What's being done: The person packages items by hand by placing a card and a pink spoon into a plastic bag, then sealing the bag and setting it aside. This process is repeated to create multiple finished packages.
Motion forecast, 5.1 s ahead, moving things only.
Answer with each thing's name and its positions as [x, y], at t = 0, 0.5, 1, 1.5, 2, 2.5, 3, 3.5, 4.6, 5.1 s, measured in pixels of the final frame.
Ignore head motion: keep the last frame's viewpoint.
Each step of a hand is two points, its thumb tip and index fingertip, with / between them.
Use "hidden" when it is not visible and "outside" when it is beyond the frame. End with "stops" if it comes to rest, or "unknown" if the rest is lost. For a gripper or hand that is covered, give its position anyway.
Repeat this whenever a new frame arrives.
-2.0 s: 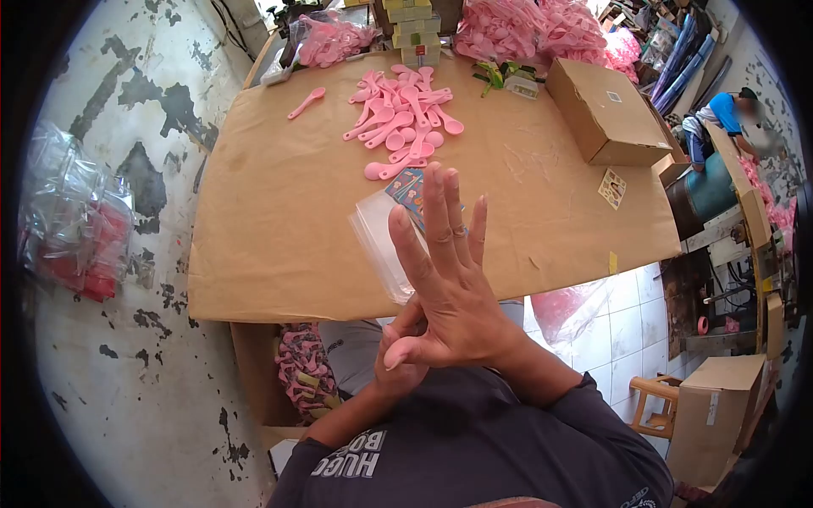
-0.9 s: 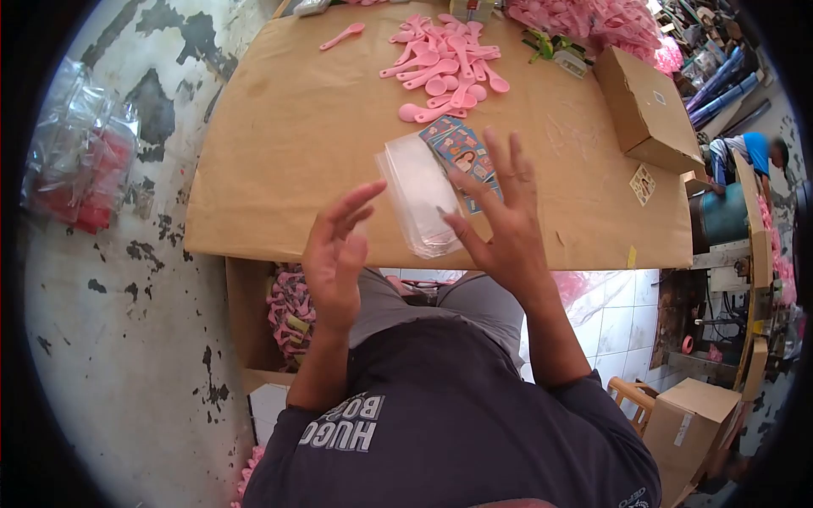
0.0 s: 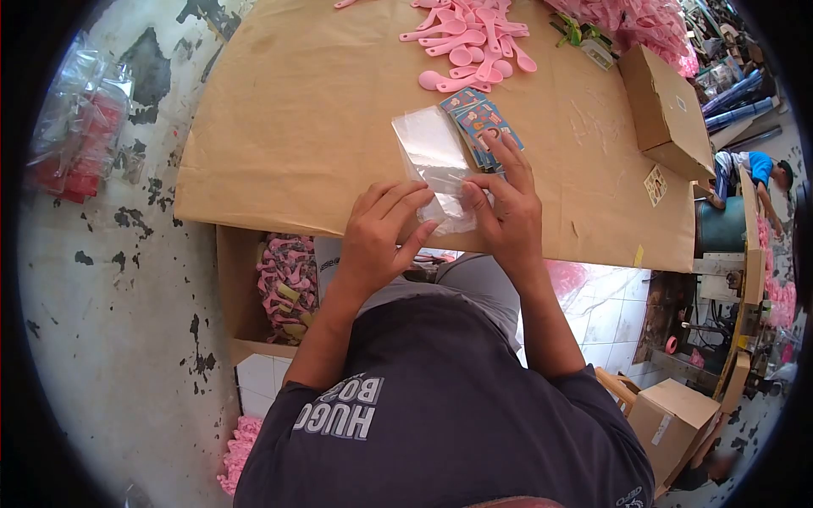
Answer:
clear plastic bag: [434, 168] [441, 168] [417, 169] [392, 156] [399, 172] [391, 166] [366, 152] [412, 159] [419, 173] [428, 188]
blue printed card: [485, 128] [485, 128] [485, 128] [485, 128] [494, 129] [513, 128] [526, 151] [502, 193] [478, 209] [458, 199]
left hand: [432, 218]/[427, 191] [443, 231]/[442, 202] [442, 230]/[437, 191] [416, 183]/[431, 172] [418, 184]/[423, 173] [415, 175]/[416, 167] [410, 165]/[411, 158] [431, 162]/[432, 151] [454, 181]/[457, 173] [458, 193]/[459, 179]
right hand: [467, 183]/[471, 179] [477, 178]/[482, 171] [469, 195]/[471, 184] [489, 170]/[506, 143] [498, 142]/[520, 136] [514, 137]/[520, 140] [534, 161]/[529, 156] [509, 201]/[502, 196] [484, 212]/[477, 206] [487, 205]/[490, 199]

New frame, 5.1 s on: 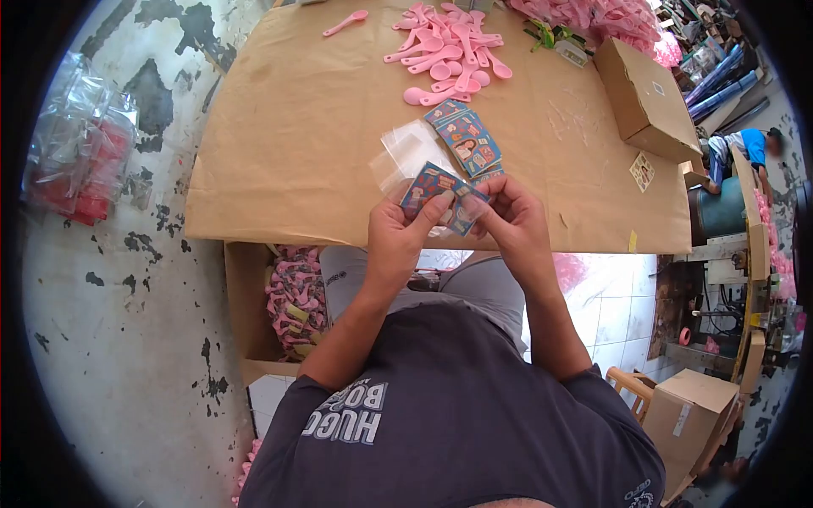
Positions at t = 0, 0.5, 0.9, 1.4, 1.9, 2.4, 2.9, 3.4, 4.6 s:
clear plastic bag: [413, 188] [400, 186] [408, 185] [424, 213] [395, 192] [343, 193] [345, 190] [320, 192] [391, 204]
blue printed card: [443, 198] [414, 198] [420, 189] [413, 208] [393, 192] [340, 190] [338, 184] [314, 192] [385, 201]
pink plastic spoon: hidden hidden hidden hidden hidden hidden [470, 49] [451, 221] [380, 189]
left hand: [441, 191]/[442, 179] [415, 189]/[420, 165] [446, 201]/[447, 169] [398, 173]/[393, 123] [389, 165]/[405, 140] [310, 158]/[331, 143] [309, 159]/[334, 141] [279, 179]/[298, 149] [369, 164]/[394, 147]
right hand: [470, 200]/[473, 195] [452, 206]/[457, 204] [457, 196]/[454, 190] [446, 213]/[448, 214] [434, 227]/[443, 201] [465, 66]/[473, 58] [470, 52]/[481, 54] [485, 224]/[484, 214] [457, 257]/[457, 244]

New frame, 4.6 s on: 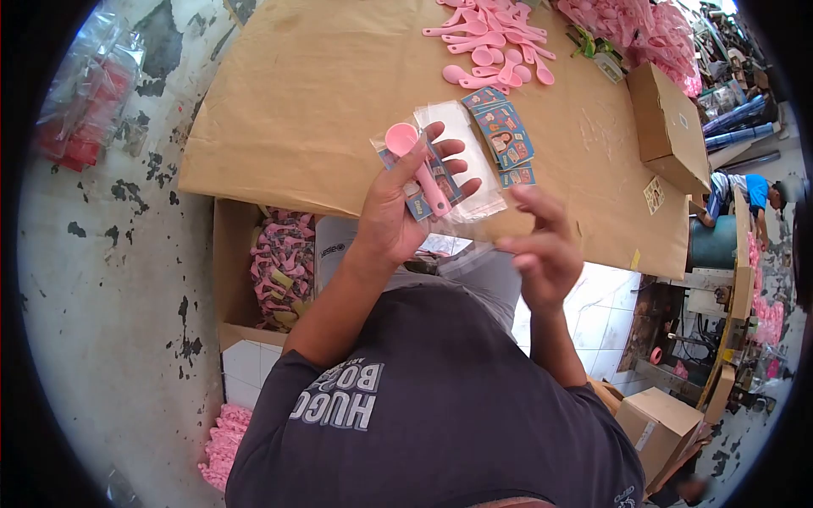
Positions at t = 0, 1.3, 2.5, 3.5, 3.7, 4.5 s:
clear plastic bag: [426, 184] [480, 220] [478, 228] [496, 229] [494, 234] [497, 221]
blue printed card: [422, 180] [474, 230] [478, 231] [496, 232] [493, 237] [496, 226]
pink plastic spoon: [417, 166] [466, 198] [484, 199] [499, 200] stops
left hand: [412, 138]/[436, 125] [489, 196]/[487, 157] [485, 201]/[486, 182] [477, 195]/[485, 180] [464, 201]/[476, 194] [482, 225]/[489, 199]
right hand: [494, 252]/[496, 240] [524, 183]/[540, 157] [620, 178]/[626, 181] [530, 205]/[524, 198] [532, 208]/[525, 211] [516, 217]/[534, 192]

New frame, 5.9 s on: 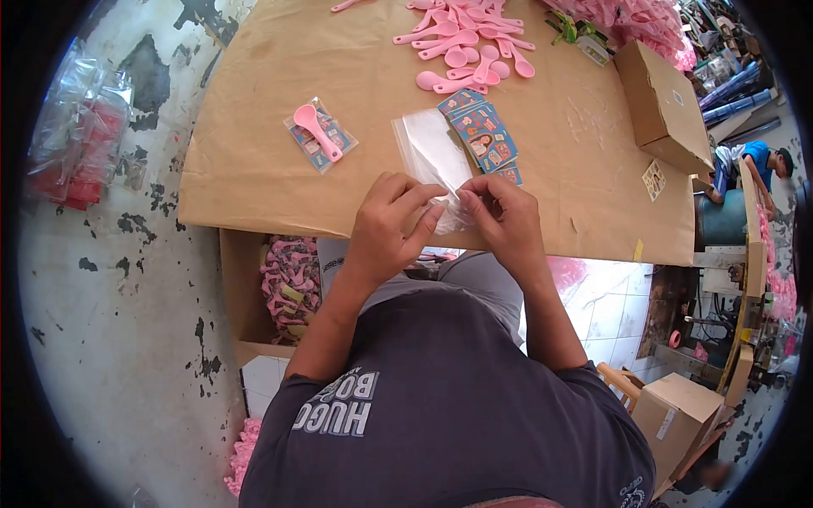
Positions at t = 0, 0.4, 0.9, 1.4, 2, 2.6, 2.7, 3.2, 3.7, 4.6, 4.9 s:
clear plastic bag: [434, 165] [436, 168] [428, 182] [430, 182] [393, 173] [422, 179] [430, 181] [436, 169] [442, 195] [429, 187] [436, 190]
blue printed card: [485, 138] [485, 138] [485, 138] [498, 131] [508, 182] [464, 207] [467, 209] [442, 176] [454, 212] [447, 207] [440, 193]
left hand: [438, 205]/[440, 191] [442, 211]/[438, 199] [431, 183]/[445, 174] [432, 184]/[435, 175] [415, 162]/[423, 149] [440, 170]/[452, 150] [449, 171]/[459, 152] [472, 188]/[477, 157] [424, 154]/[411, 92] [435, 161]/[445, 119] [450, 167]/[462, 132]
right hand: [465, 192]/[469, 190] [507, 165]/[511, 164] [474, 194]/[484, 176] [498, 139]/[517, 138] [517, 188]/[510, 181] [478, 210]/[474, 207] [479, 215]/[475, 208] [481, 193]/[480, 183] [472, 212]/[471, 212] [458, 210]/[462, 210] [457, 202]/[465, 205]

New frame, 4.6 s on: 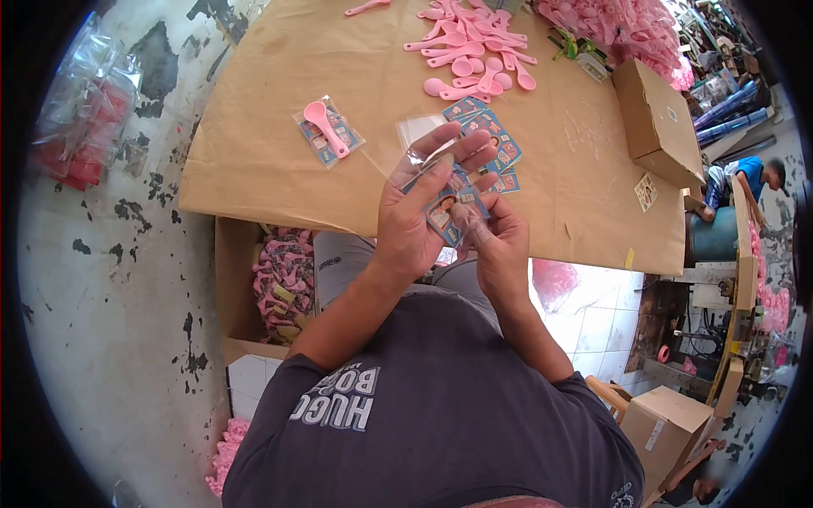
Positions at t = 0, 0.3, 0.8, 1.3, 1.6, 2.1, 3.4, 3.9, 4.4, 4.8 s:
clear plastic bag: [434, 184] [441, 187] [447, 190] [385, 177] [386, 172] [382, 172] [519, 189] [507, 202] [466, 192] [453, 179]
blue printed card: [451, 203] [445, 190] [439, 178] [374, 167] [374, 165] [373, 163] [522, 187] [511, 202] [464, 190] [453, 177]
pink plastic spoon: hidden hidden hidden hidden hidden [522, 92] [513, 177] [502, 186] [457, 178] [460, 176]
left hand: [444, 157]/[454, 120] [457, 164]/[469, 133] [454, 160]/[468, 135] [364, 134]/[380, 123] [365, 133]/[383, 124] [365, 133]/[382, 124] [514, 149]/[523, 136] [519, 169]/[526, 157] [459, 146]/[496, 146] [416, 130]/[453, 125]
right hand: [461, 207]/[464, 208] [460, 200]/[467, 204] [455, 206]/[470, 192] [463, 202]/[468, 194] [487, 82]/[492, 71] [530, 96]/[536, 89] [541, 217]/[536, 213] [537, 239]/[571, 212] [530, 226]/[538, 195] [477, 182]/[480, 150]

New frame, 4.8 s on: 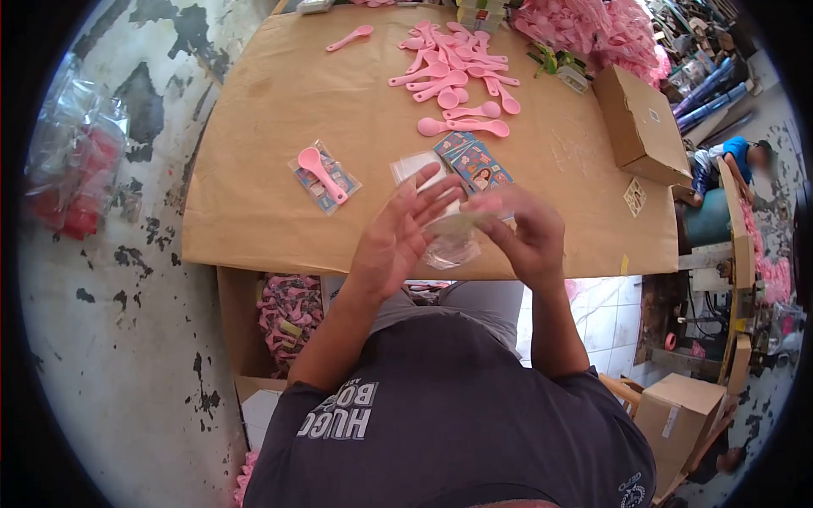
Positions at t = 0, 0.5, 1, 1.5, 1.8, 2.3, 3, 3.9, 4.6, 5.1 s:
clear plastic bag: [452, 225] [458, 240] [488, 256] [478, 259] [478, 260] [491, 266] [462, 250] [479, 244] [480, 258] [480, 255]
blue printed card: [452, 225] [457, 248] [486, 266] [477, 268] [477, 271] [490, 274] [462, 254] [479, 246] [480, 260] [480, 258]
pink plastic spoon: [458, 219] [461, 216] hidden hidden hidden hidden [467, 225] [481, 220] [482, 224] [482, 227]
left hand: [413, 181]/[447, 168] [459, 219]/[462, 190] [491, 243]/[487, 188] [483, 247]/[479, 196] [478, 250]/[477, 200] [493, 258]/[494, 209] [454, 229]/[459, 215] [462, 219]/[461, 196] [450, 236]/[455, 228] [463, 239]/[460, 219]
right hand: [475, 226]/[476, 196] [477, 228]/[492, 187] [508, 205]/[516, 189] [522, 201]/[529, 187] [502, 209]/[507, 194] [525, 206]/[535, 196] [495, 227]/[487, 217] [518, 218]/[506, 220] [507, 227]/[499, 227] [497, 235]/[502, 223]

